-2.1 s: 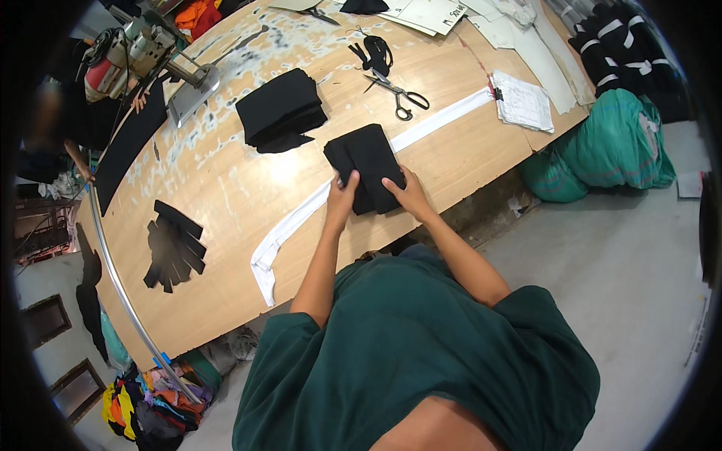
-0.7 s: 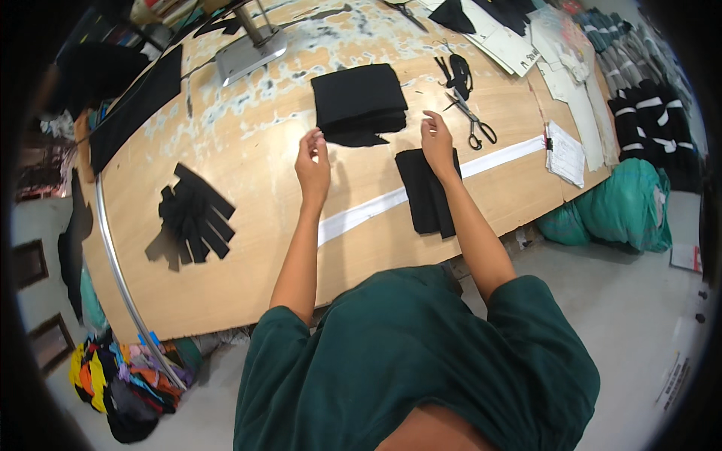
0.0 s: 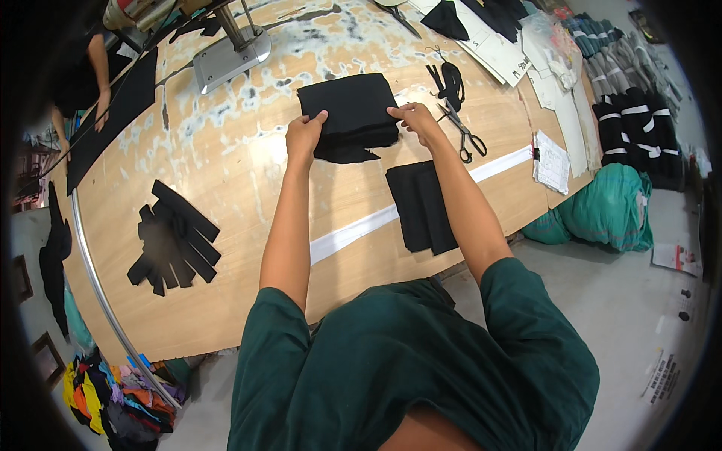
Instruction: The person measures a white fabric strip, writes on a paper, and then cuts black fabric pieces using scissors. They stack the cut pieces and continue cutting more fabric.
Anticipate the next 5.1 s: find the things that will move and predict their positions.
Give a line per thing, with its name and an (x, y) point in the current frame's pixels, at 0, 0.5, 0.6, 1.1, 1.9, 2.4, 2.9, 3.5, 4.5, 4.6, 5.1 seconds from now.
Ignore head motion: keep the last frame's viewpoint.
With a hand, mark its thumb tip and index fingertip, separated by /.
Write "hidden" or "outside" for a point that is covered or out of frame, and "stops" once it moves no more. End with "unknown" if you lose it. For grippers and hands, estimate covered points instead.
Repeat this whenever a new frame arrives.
rectangular black fabric stack: (349, 106) (367, 101) (372, 113) (425, 263) (431, 205) (425, 205) (425, 204) (422, 202) (434, 201) (436, 196) (420, 204)
left hand: (325, 112)/(311, 119) (324, 94)/(326, 102) (330, 112)/(331, 116) (405, 242)/(401, 222) (417, 170)/(409, 156) (393, 219)/(391, 207) (422, 225)/(401, 202) (415, 223)/(395, 207) (421, 236)/(410, 229) (427, 231)/(412, 220) (416, 234)/(397, 229)
right hand: (388, 110)/(399, 114) (410, 92)/(404, 92) (423, 108)/(418, 103) (457, 270)/(446, 252) (449, 229)/(438, 233) (461, 219)/(470, 213) (450, 207)/(456, 204) (437, 214)/(443, 206) (454, 210)/(435, 192) (455, 209)/(436, 190) (437, 217)/(430, 199)

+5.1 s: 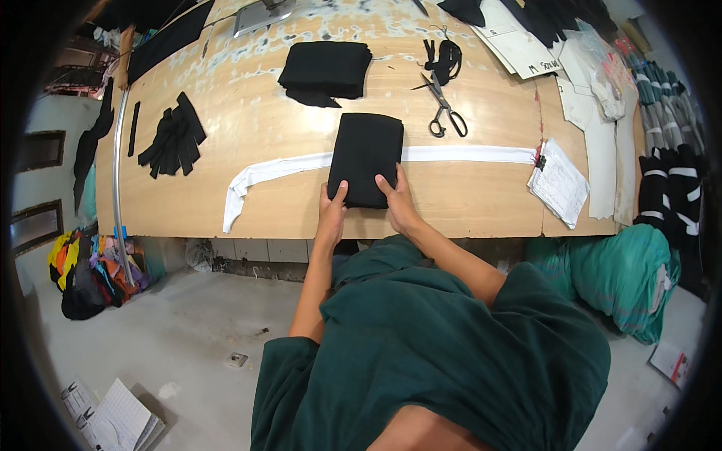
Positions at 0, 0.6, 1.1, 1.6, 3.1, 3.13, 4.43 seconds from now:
left hand: (345, 182)/(340, 178) (325, 164)/(318, 158) (312, 90)/(309, 74) (307, 81)/(305, 79) (291, 89)/(289, 87) (291, 91)/(289, 90) (327, 116)/(316, 108)
right hand: (378, 176)/(386, 162) (390, 136)/(396, 116) (355, 139)/(358, 116) (356, 110)/(354, 98) (321, 79)/(324, 79) (321, 79)/(324, 79) (352, 58)/(363, 49)

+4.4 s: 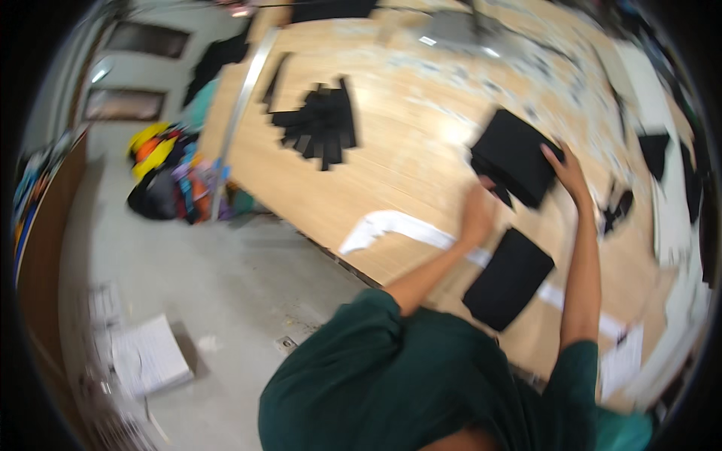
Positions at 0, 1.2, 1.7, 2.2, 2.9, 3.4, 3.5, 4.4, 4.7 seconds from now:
black fabric stack with jagged flap: (517, 158) (507, 150) (468, 142) (472, 149) (470, 152) (443, 158) (442, 159) stops
black-handled tailor scissors: (592, 252) (592, 252) (592, 252) (593, 250) (575, 336) (465, 321) (452, 312) (446, 154) (444, 157)
left hand: (494, 200)/(487, 184) (525, 135)/(508, 118) (457, 132)/(433, 135) (462, 135)/(457, 140) (461, 138)/(467, 140) (431, 146)/(424, 141) (427, 143)/(423, 139) (424, 170)/(433, 162) (417, 165)/(428, 166)
right hand: (544, 151)/(556, 139) (574, 295)/(593, 285) (578, 274)/(597, 265) (577, 264)/(586, 263) (580, 340)/(572, 321) (464, 326)/(472, 318) (449, 316)/(459, 311) (440, 178)/(457, 173) (438, 172)/(451, 169)

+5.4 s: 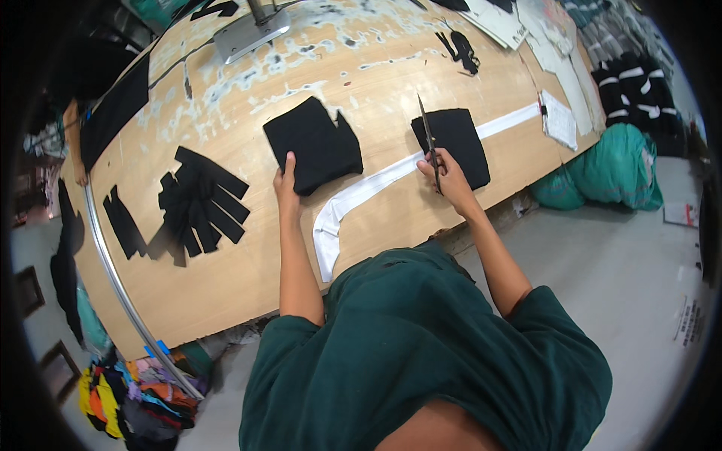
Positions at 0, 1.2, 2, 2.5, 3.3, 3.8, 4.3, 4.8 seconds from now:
black-handled tailor scissors: (431, 145) (353, 185) (351, 184) (346, 178) (348, 186) (348, 186) (349, 184) (362, 169)
left hand: (294, 154)/(295, 156) (306, 133)/(288, 116) unknown
right hand: (417, 163)/(424, 161) (349, 211)/(372, 212) (347, 211)/(370, 211) (340, 201)/(363, 203) (343, 211)/(365, 213) (345, 211)/(365, 213) (344, 207)/(365, 211) (358, 189)/(380, 195)

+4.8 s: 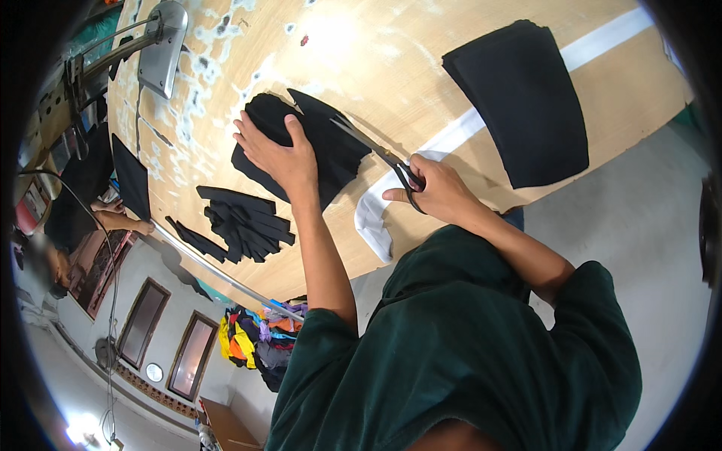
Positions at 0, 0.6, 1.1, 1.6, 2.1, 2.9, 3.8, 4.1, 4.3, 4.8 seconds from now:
black fabric stack with jagged flap: (300, 147) (299, 150) (291, 150) (302, 149) (301, 150) (294, 153) (293, 148) stops
black-handled tailor scissors: (386, 157) (342, 140) (334, 137) (370, 160) (367, 169) (405, 191) (391, 178) (383, 170) (381, 168) (388, 173)
left hand: (293, 115)/(241, 116) (264, 125)/(249, 112) (259, 126)/(245, 119) (255, 119)/(255, 115) (274, 108)/(258, 107) (235, 155)/(228, 143) (220, 155)/(217, 143) (217, 154)/(214, 141) (217, 151)/(214, 138) (221, 148)/(218, 136)
right hand: (383, 198)/(420, 185) (343, 183)/(382, 166) (338, 180)/(374, 160) (376, 197)/(405, 179) (375, 206)/(400, 185) (411, 228)/(442, 212) (388, 217)/(419, 205) (380, 212)/(413, 197) (377, 210)/(411, 197) (381, 208)/(416, 201)

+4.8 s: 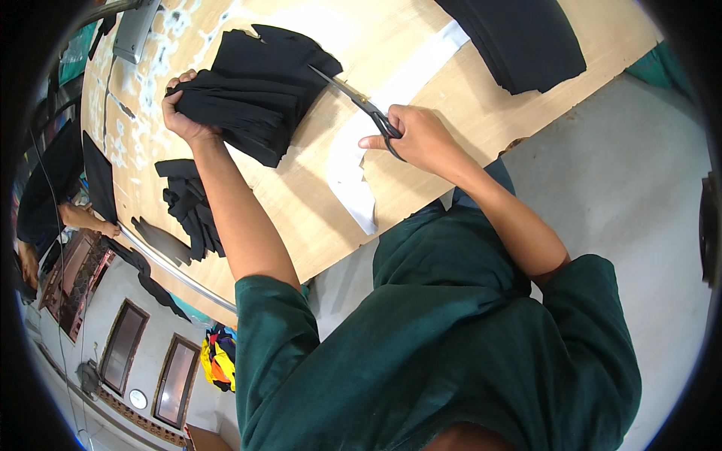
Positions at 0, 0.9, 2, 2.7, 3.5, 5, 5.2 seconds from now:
black-handled tailor scissors: (364, 106) (358, 102) (328, 80) (315, 75) (300, 61) (284, 52) (285, 53)
left hand: (178, 96)/(178, 85) (182, 96)/(180, 87) (185, 97)/(182, 87) (190, 95)/(184, 88) (194, 100)/(188, 90) stops
right hand: (358, 148)/(400, 142) (354, 148)/(398, 142) (321, 124)/(373, 117) (310, 117)/(360, 106) (295, 103)/(346, 90) (280, 98)/(331, 75) (284, 96)/(335, 75)

